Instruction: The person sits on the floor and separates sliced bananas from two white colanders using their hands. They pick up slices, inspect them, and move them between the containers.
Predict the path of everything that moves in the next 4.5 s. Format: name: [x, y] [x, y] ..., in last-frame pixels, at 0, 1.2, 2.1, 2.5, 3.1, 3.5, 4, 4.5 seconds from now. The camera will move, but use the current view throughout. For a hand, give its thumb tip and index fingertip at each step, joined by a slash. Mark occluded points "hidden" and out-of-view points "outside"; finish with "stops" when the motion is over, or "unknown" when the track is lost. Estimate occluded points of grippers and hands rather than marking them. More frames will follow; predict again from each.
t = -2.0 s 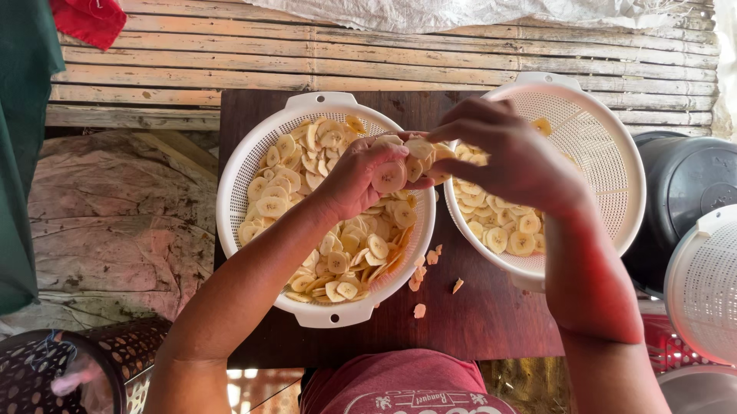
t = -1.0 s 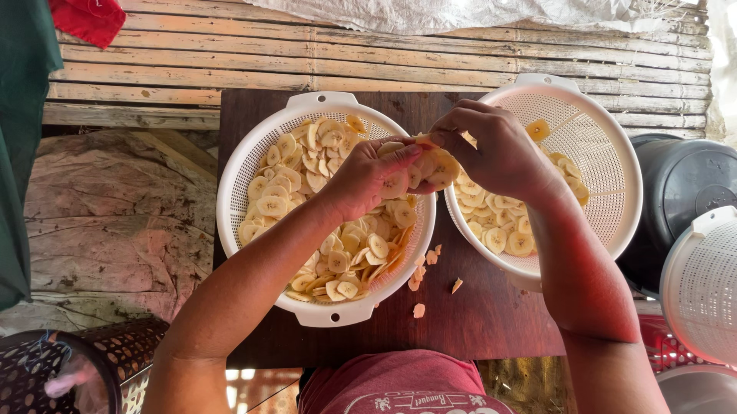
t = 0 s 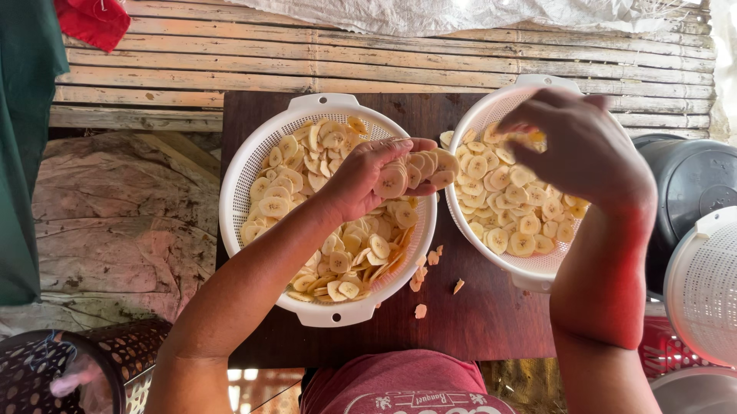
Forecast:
handful of banana slices: [412, 171] [402, 163] [402, 178] [406, 172] [403, 176] [399, 173] [411, 156] [412, 154]
left hand: [407, 141]/[433, 149] [414, 155]/[424, 142] [423, 168]/[432, 169] [419, 163]/[426, 165] [398, 135]/[429, 155] [392, 138]/[421, 146] [396, 137]/[424, 136] [396, 137]/[426, 135]
right hand: [504, 150]/[506, 135] [451, 153]/[454, 140] [444, 167]/[446, 156] [509, 173]/[506, 164] [517, 121]/[500, 121] [405, 210]/[400, 181] [416, 185]/[417, 157] [434, 138]/[434, 138]

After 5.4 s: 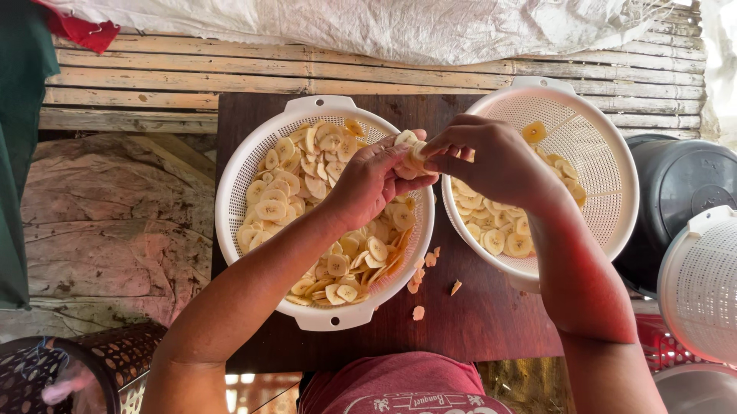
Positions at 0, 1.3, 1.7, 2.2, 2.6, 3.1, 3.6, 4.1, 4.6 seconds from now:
handful of banana slices: [412, 155] [416, 157] [418, 158] [414, 157] [416, 160] [412, 151] [412, 154] [409, 158] [426, 173]
left hand: [401, 144]/[424, 137] [407, 148]/[428, 140] [406, 148]/[429, 140] [409, 149]/[429, 141] [414, 152]/[429, 145] [406, 141]/[425, 133] [400, 138]/[424, 137] [390, 130]/[427, 139] [416, 173]/[440, 165]
right hand: [430, 163]/[427, 151] [437, 154]/[437, 144] [498, 134]/[504, 137] [434, 174]/[432, 156] [451, 142]/[449, 141] [536, 140]/[535, 132] [422, 180]/[429, 155] [520, 148]/[517, 142] [437, 159]/[436, 150]

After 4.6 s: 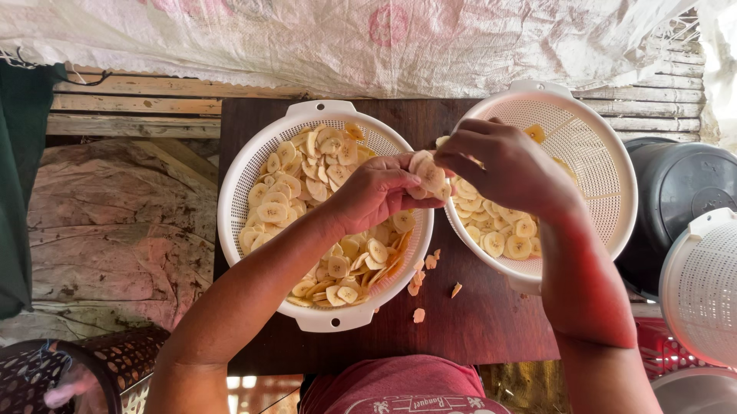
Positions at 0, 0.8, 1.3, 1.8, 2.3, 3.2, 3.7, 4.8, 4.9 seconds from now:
left hand: [417, 176]/[442, 169] [407, 148]/[434, 159] [411, 151]/[435, 159] [411, 156]/[440, 157] [413, 157]/[434, 165] [425, 177]/[440, 173] [424, 170]/[437, 169] [406, 187]/[436, 147] [409, 181]/[432, 148]
right hand: [438, 163]/[437, 154] [437, 166]/[436, 156] [441, 159]/[439, 153] [531, 151]/[531, 142] [440, 165]/[439, 157] [439, 173]/[435, 161] [463, 155]/[463, 140] [506, 180]/[504, 174] [469, 189]/[470, 172]

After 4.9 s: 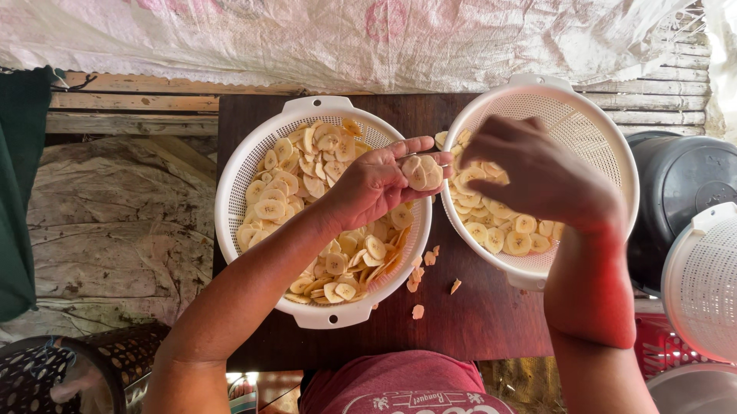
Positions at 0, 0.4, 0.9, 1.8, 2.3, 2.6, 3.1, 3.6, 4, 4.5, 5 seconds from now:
left hand: [406, 176]/[430, 142] [415, 163]/[443, 154] [417, 162]/[441, 158] [417, 154]/[439, 160] [420, 162]/[430, 163] [419, 159]/[431, 162] [415, 159]/[437, 154] [412, 160]/[435, 148] [420, 177]/[427, 143] [422, 179]/[428, 148] [424, 169]/[431, 151]
right hand: [466, 184]/[468, 166] [429, 178]/[419, 156] [445, 156]/[439, 151] [433, 168]/[427, 153] [526, 152]/[527, 144] [451, 158]/[446, 144] [456, 172]/[451, 165] [493, 169]/[480, 164] [490, 166]/[496, 152] [440, 181]/[432, 174] [506, 163]/[495, 150]

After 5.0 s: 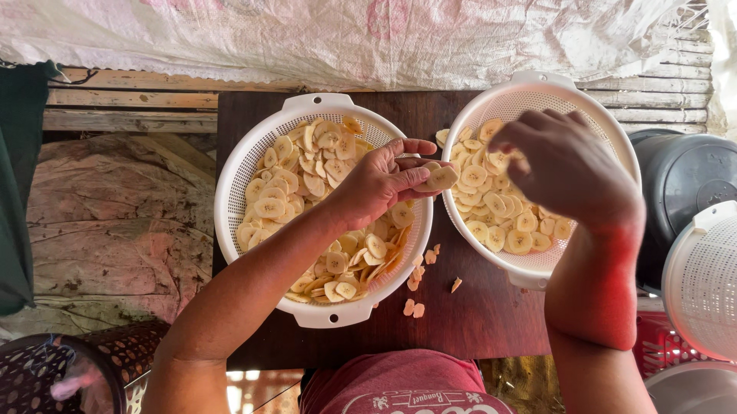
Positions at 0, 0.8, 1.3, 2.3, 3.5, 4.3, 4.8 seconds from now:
left hand: [425, 169]/[432, 151] [408, 147]/[431, 140] [428, 170]/[438, 145] [423, 161]/[431, 134] [386, 174]/[382, 148] [393, 129]/[425, 147] [405, 144]/[428, 138]
right hand: [508, 164]/[497, 150] [456, 191]/[445, 162] [441, 175]/[436, 170] [443, 170]/[441, 163] [480, 141]/[485, 126] [429, 198]/[426, 164] [436, 183]/[427, 154]

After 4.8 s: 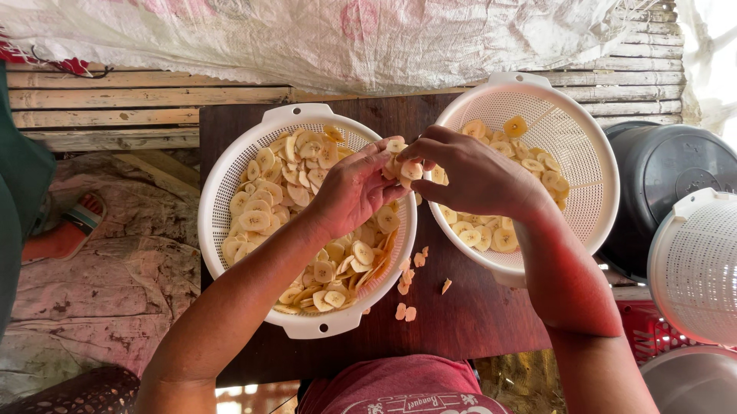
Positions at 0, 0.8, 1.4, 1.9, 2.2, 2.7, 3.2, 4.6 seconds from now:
handful of banana slices: [402, 164] [400, 163] [394, 165] [413, 180] [409, 173] [414, 176] [409, 172] [414, 179]
left hand: [381, 151]/[405, 143] [379, 148]/[406, 135] [393, 172]/[398, 138] [405, 189]/[420, 162] [405, 178]/[412, 151] [393, 162]/[418, 155] [389, 160]/[414, 151] [395, 167]/[419, 156]
right hand: [413, 188]/[403, 160] [398, 189]/[418, 162] [461, 141]/[463, 150] [400, 176]/[398, 160] [434, 225]/[434, 214] [417, 191]/[402, 161] [428, 182]/[432, 173] [420, 188]/[424, 179]

